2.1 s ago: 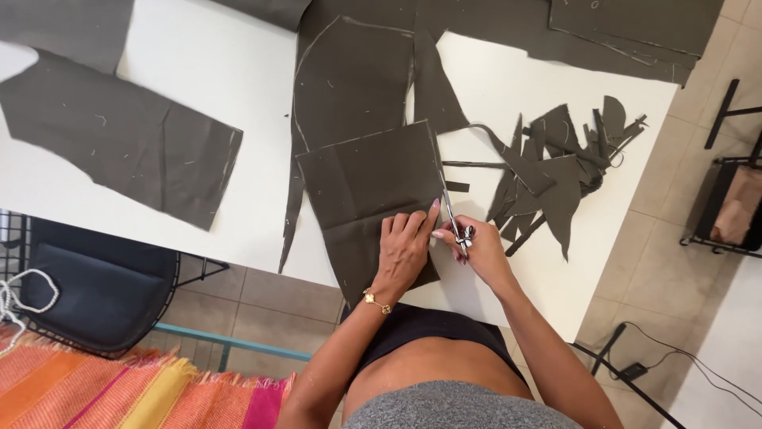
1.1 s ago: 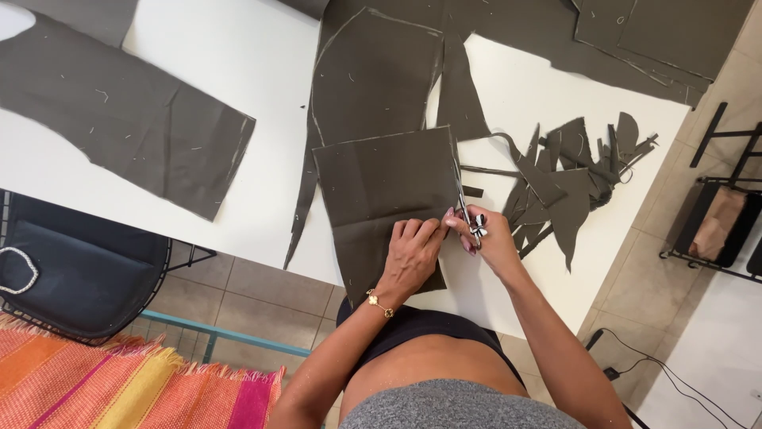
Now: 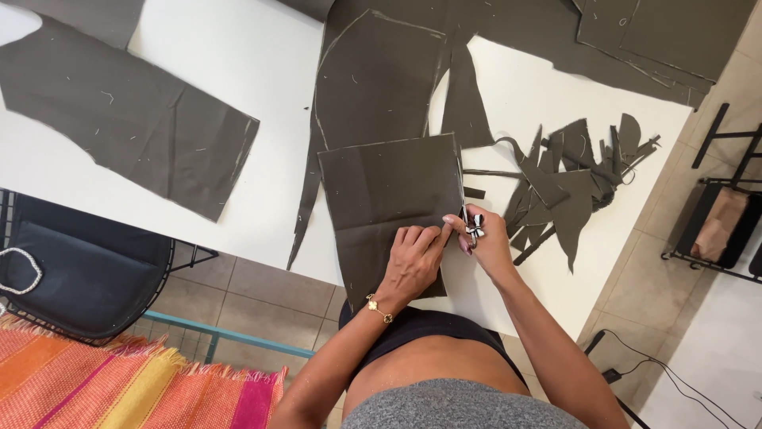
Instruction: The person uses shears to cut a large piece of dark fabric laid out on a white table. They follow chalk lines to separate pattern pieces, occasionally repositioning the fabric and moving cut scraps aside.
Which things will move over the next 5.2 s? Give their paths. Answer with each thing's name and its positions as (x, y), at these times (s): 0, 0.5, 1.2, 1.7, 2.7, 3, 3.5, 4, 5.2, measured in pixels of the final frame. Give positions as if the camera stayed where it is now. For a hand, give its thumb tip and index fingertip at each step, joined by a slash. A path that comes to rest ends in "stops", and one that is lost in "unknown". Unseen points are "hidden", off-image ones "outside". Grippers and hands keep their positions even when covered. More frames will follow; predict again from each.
metal shears with black-and-white ribbon: (466, 212) (464, 208) (491, 242) (520, 261) (542, 299) (563, 303) (631, 336) (626, 335) (651, 379)
creased rectangular dark fabric panel: (391, 207) (395, 227) (422, 233) (459, 241) (486, 280) (520, 282) (546, 313) (540, 319) (576, 333)
triangular dark fabric scrap: (466, 106) (466, 106) (482, 141) (533, 159) (600, 227) (632, 217) (755, 322) (734, 321) outside
left hand: (443, 243)/(451, 228) (443, 140)/(439, 118) (476, 181)/(445, 171) (528, 205)/(475, 165) (563, 287)/(519, 248) (589, 284)/(581, 258) (609, 356)/(693, 336) (600, 363)/(698, 350) (657, 378)/outside
right hand: (445, 218)/(460, 235) (444, 217)/(458, 229) (465, 256)/(485, 260) (485, 283)/(512, 285) (500, 314)/(530, 325) (525, 328)/(533, 316) (619, 408)/(612, 353) (614, 407)/(617, 357) (605, 420)/(604, 339)

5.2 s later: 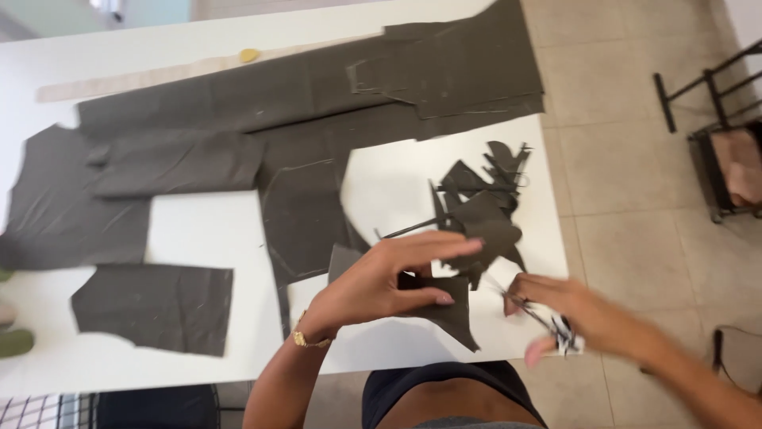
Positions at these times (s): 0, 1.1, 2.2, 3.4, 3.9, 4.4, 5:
metal shears with black-and-white ribbon: (542, 318) (605, 191) (295, 244) (319, 291) stops
creased rectangular dark fabric panel: (438, 303) (537, 260) (147, 310) stops
left hand: (455, 300)/(481, 243) (444, 281)/(483, 293) (171, 317)/(142, 314) (294, 273)/(296, 284) (292, 275)/(297, 284) (293, 276)/(296, 285) (294, 283)/(297, 291)
right hand: (521, 370)/(497, 303) (548, 252)/(555, 221) (286, 258)/(287, 238) (310, 306)/(317, 310) stops

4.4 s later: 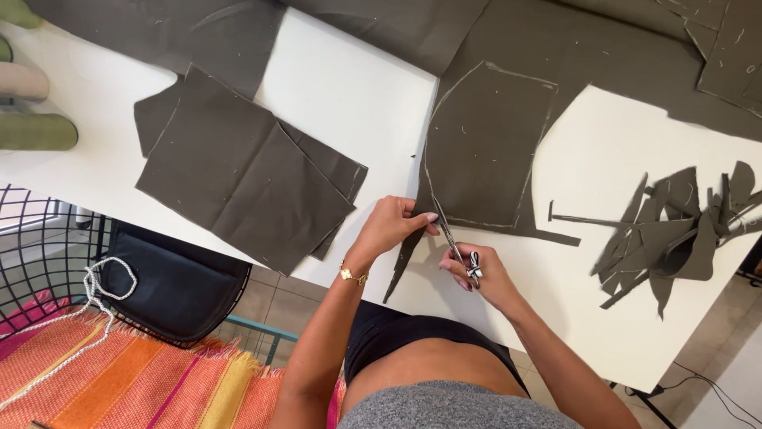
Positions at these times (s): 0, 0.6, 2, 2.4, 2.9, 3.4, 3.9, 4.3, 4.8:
metal shears with black-and-white ribbon: (455, 248) (455, 252) (447, 229) (446, 226) (443, 214) (440, 206) (438, 198) (437, 193) (469, 229)
dark fabric with chalk-outlined curved pattern piece: (487, 147) (488, 156) (492, 165) (495, 165) (497, 168) (493, 169) stops
thin curved dark fabric strip: (407, 248) (411, 256) (411, 263) (409, 265) (406, 268) (402, 267) (400, 270) (399, 270) (386, 225)
left hand: (431, 219)/(431, 232) (436, 233)/(432, 242) (431, 239)/(413, 248) (434, 241)/(418, 250) (433, 245)/(423, 251) (432, 251)/(426, 253) (430, 253)/(426, 259) (431, 253)/(425, 259) (396, 243)/(388, 228)
right hand: (440, 264)/(447, 270) (440, 271)/(448, 277) (435, 241)/(440, 256) (433, 233)/(435, 249) (429, 219)/(428, 239) (427, 211)/(428, 231) (424, 204)/(426, 220) (425, 198)/(426, 214) (443, 240)/(449, 238)

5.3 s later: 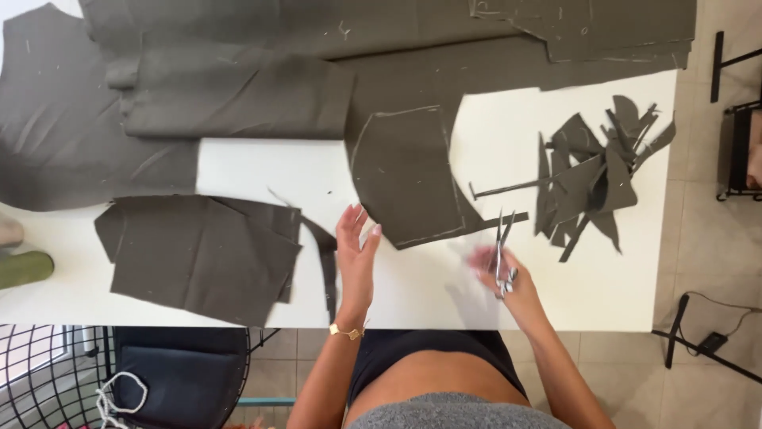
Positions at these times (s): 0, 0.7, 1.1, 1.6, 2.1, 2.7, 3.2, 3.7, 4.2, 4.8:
metal shears with black-and-white ribbon: (500, 256) (479, 260) (478, 266) (477, 258) (477, 259) (478, 267) (476, 257) (477, 249) (476, 237) (473, 228)
left hand: (380, 231)/(351, 207) (467, 231)/(470, 249) (464, 234)/(468, 252) (465, 236)/(465, 253) (463, 237)/(464, 254) (464, 238)/(466, 254) (464, 243)/(464, 258) stops
right hand: (470, 276)/(478, 256) (464, 272)/(471, 285) (463, 284)/(471, 295) (463, 272)/(469, 281) (464, 274)/(470, 283) (464, 284)/(473, 293) (463, 273)/(470, 282) (460, 261)/(469, 271) (461, 251)/(471, 262) (460, 243)/(468, 253)

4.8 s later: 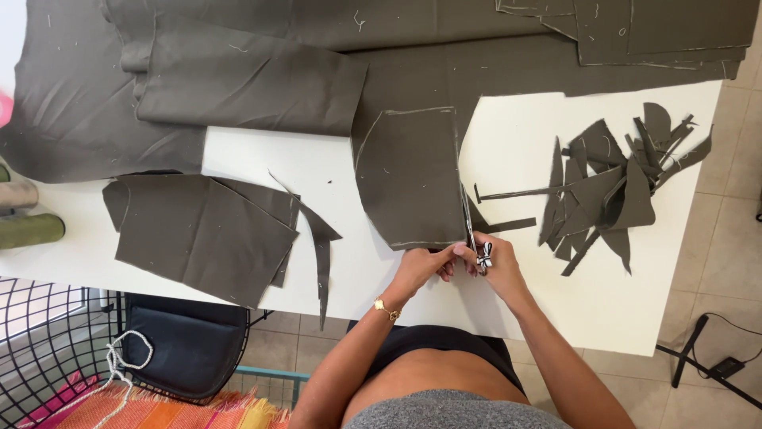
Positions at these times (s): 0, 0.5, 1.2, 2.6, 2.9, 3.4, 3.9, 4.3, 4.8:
metal shears with black-and-white ribbon: (470, 234) (470, 225) (470, 224) (467, 206) (465, 194) (464, 184) (462, 174) (462, 163) (461, 152)
left hand: (459, 246)/(453, 266) (448, 236)/(445, 259) (447, 238)/(447, 259) stops
right hand: (455, 247)/(462, 258) (453, 237)/(465, 255) (453, 233)/(470, 253) (447, 211)/(469, 231) (444, 201)/(469, 223) (444, 191)/(460, 213) (444, 180)/(459, 203) (442, 168)/(459, 193) (441, 158)/(458, 185)

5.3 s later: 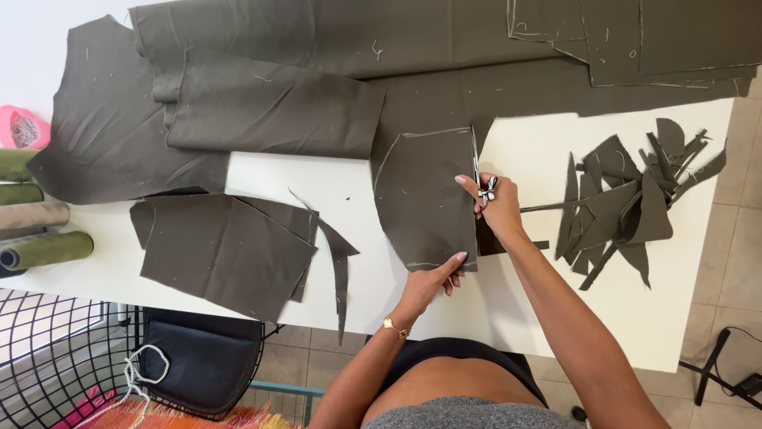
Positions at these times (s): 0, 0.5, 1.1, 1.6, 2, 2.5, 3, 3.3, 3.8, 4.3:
metal shears with black-and-white ribbon: (477, 173) (478, 167) (506, 136) (505, 122) (498, 124) (482, 128) (470, 130) (463, 131) (453, 134) (437, 136)
left hand: (462, 255)/(461, 274) (461, 257)/(461, 277) (459, 262)/(458, 280) (456, 260)/(457, 278) (454, 261)/(456, 277) (452, 263)/(453, 279) (449, 264)/(448, 280) (447, 264)/(447, 280) stops
right hand: (458, 178)/(475, 201) (462, 172)/(476, 194) (504, 159)/(519, 161) (522, 152)/(523, 139) (511, 152)/(516, 140) (498, 155)/(504, 143) (486, 156)/(493, 143) (482, 154)/(490, 139) (468, 158)/(480, 139) (451, 160)/(465, 135)

